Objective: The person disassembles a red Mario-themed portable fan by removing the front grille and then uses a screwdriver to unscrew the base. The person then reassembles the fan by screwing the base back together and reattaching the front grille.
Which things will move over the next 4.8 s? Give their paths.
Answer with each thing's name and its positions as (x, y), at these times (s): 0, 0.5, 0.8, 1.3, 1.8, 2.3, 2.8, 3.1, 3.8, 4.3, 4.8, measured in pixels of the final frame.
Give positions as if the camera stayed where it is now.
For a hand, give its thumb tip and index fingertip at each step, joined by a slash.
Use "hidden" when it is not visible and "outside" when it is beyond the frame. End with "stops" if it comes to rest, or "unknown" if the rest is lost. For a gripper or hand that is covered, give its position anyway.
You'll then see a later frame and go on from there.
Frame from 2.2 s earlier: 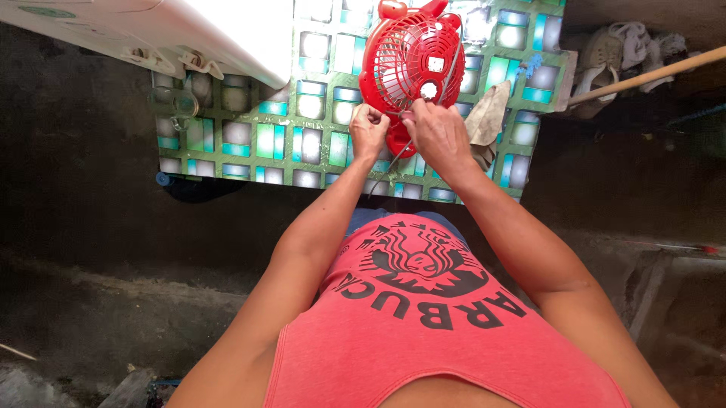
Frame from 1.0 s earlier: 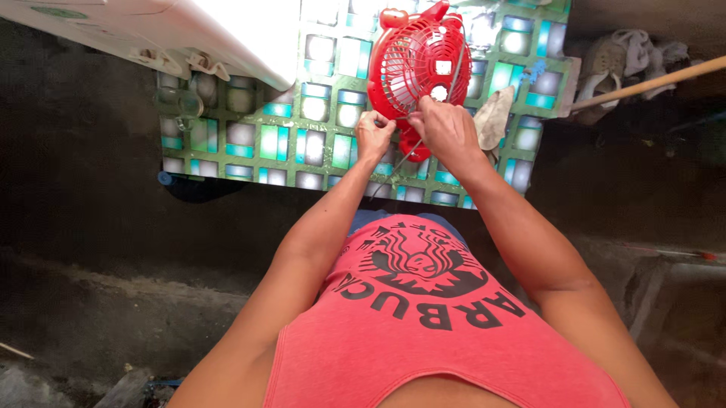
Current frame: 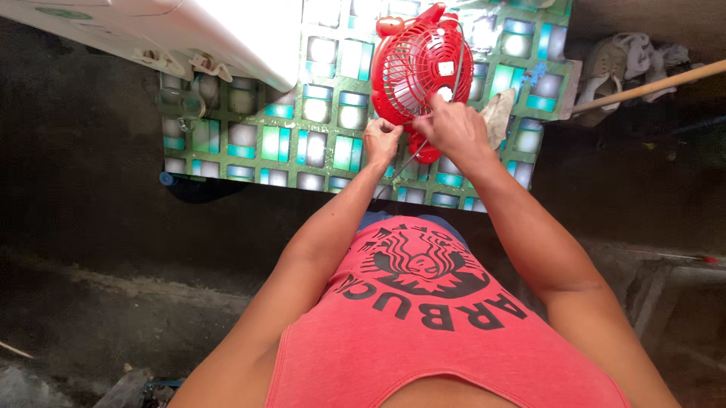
red-handled screwdriver: (417, 121) (427, 120) (434, 115) (434, 110) (433, 110) (432, 108) (413, 94) (407, 100) stops
left hand: (399, 127)/(390, 132) (405, 130)/(398, 135) (408, 133)/(401, 138) (392, 125)/(390, 126) (389, 115)/(385, 111) (391, 118)/(393, 106) (387, 106)/(391, 97) (384, 108)/(387, 101) (386, 114)/(388, 105) stops
right hand: (419, 122)/(436, 111) (427, 116)/(452, 126) (437, 103)/(457, 115) (435, 107)/(448, 108) (437, 105)/(451, 108) (436, 102)/(450, 104) (412, 99)/(427, 91) (404, 107)/(417, 92) (408, 108)/(423, 104) (405, 107)/(420, 101) (406, 102)/(421, 102)

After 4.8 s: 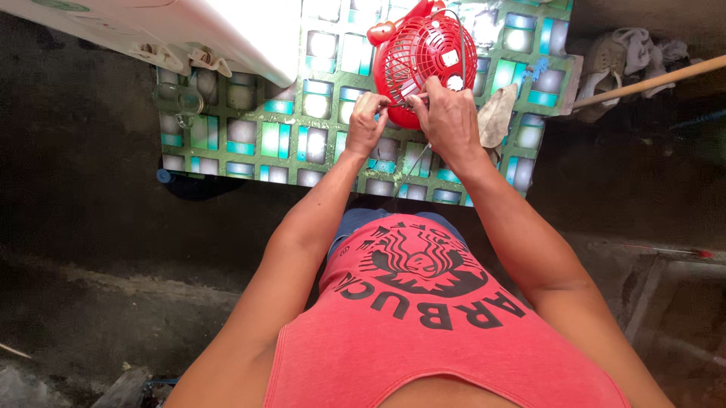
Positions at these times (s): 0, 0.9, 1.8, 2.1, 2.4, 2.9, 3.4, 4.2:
red-handled screwdriver: (413, 97) (408, 99) (404, 108) (405, 107) (405, 106) (411, 104) (424, 90) (432, 80)
left hand: (383, 109)/(387, 102) (387, 103)/(384, 99) (386, 109)/(382, 107) (387, 107)/(382, 106) (388, 106)/(383, 106) (390, 104)/(385, 103) (375, 82)/(373, 86) (368, 49)/(363, 48)
right hand: (410, 98)/(425, 98) (406, 103)/(416, 95) (398, 119)/(413, 100) (403, 106)/(423, 104) (399, 106)/(416, 100) (409, 97)/(434, 98) (416, 93)/(435, 86) (412, 82)/(438, 85)

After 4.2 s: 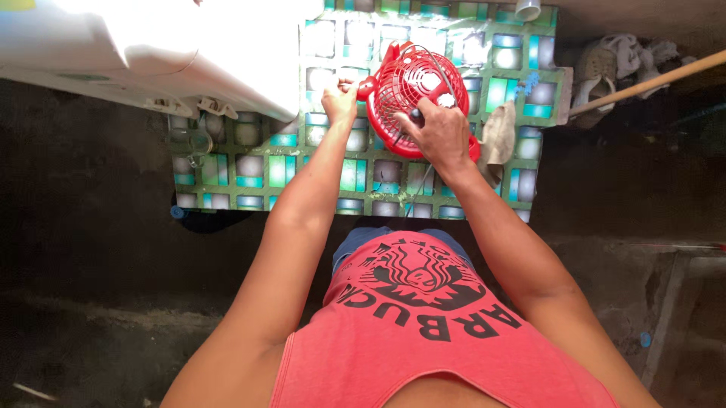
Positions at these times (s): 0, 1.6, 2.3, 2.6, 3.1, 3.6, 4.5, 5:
red portable fan: (417, 99) (419, 105) (421, 106) (416, 103) (419, 92) (412, 99) (404, 107) (404, 107)
red-handled screwdriver: (414, 113) hidden (458, 116) (452, 129) (454, 59) (461, 68) (445, 155) (447, 159)
left hand: (355, 82)/(351, 81) (407, 133)/(404, 120) (423, 51)/(427, 35) (387, 56)/(390, 49) (378, 110)/(379, 104) (381, 121)/(378, 118) (375, 150)/(378, 145) (376, 160)/(382, 153)

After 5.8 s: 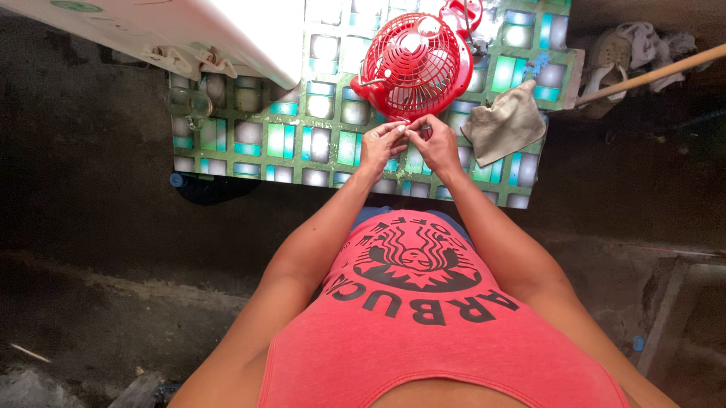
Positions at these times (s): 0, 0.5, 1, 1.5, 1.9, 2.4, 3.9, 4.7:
red-handled screwdriver: (425, 133) (422, 135) (426, 141) (440, 99) (415, 106) (416, 106) (404, 135) (410, 140)
left hand: (401, 126)/(405, 123) (400, 127)/(406, 124) (399, 129)/(400, 128) (400, 125)/(399, 122) (403, 126)/(398, 123) (402, 127)/(398, 125) (399, 136)/(397, 132) (403, 147)/(407, 135)
right hand: (407, 132)/(413, 128) (408, 131)/(412, 131) (413, 129)/(414, 131) (441, 89)/(440, 90) (403, 101)/(413, 94) (404, 102)/(414, 96) (404, 143)/(407, 128) (411, 145)/(424, 139)

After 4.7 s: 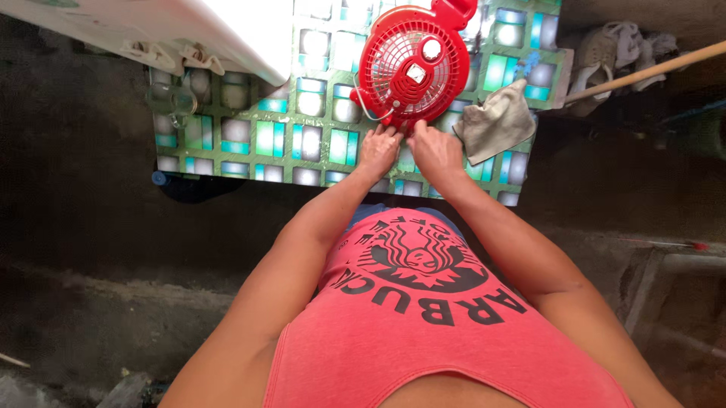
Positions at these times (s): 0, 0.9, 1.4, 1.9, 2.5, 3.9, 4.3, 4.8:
red-handled screwdriver: (407, 136) hidden hidden (416, 127) (433, 128) (406, 122) (399, 126) (379, 123)
left hand: (398, 142)/(402, 130) (398, 143)/(399, 138) (402, 142)/(403, 139) (414, 144)/(415, 130) (390, 153)/(389, 149) (362, 112)/(369, 108) (365, 115)/(370, 113) (371, 111)/(373, 111)
right hand: (408, 141)/(421, 135) (401, 133)/(412, 133) (418, 134)/(421, 141) (423, 130)/(431, 135) (434, 120)/(446, 124) (415, 115)/(417, 118) (408, 129)/(408, 124) (380, 149)/(383, 127)

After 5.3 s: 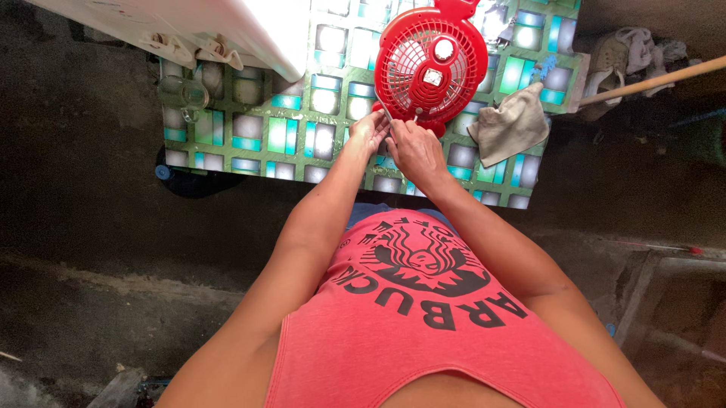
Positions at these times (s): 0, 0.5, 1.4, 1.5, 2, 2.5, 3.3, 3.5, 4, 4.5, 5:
red-handled screwdriver: (389, 117) (386, 112) (425, 130) (424, 129) (424, 131) (417, 128) (417, 124) (417, 128) hidden hidden hidden
left hand: (381, 109)/(383, 108) (379, 113)/(372, 106) (412, 128)/(399, 126) (413, 127)/(399, 125) (409, 128)/(405, 125) stops
right hand: (387, 142)/(395, 130) (388, 134)/(393, 121) (425, 136)/(437, 138) (427, 132)/(442, 139) (418, 138)/(435, 135) (414, 137)/(426, 136) (417, 130)/(432, 137) (416, 141)/(429, 136) (417, 146)/(426, 137) (423, 140)/(424, 136) (418, 145)/(428, 137)

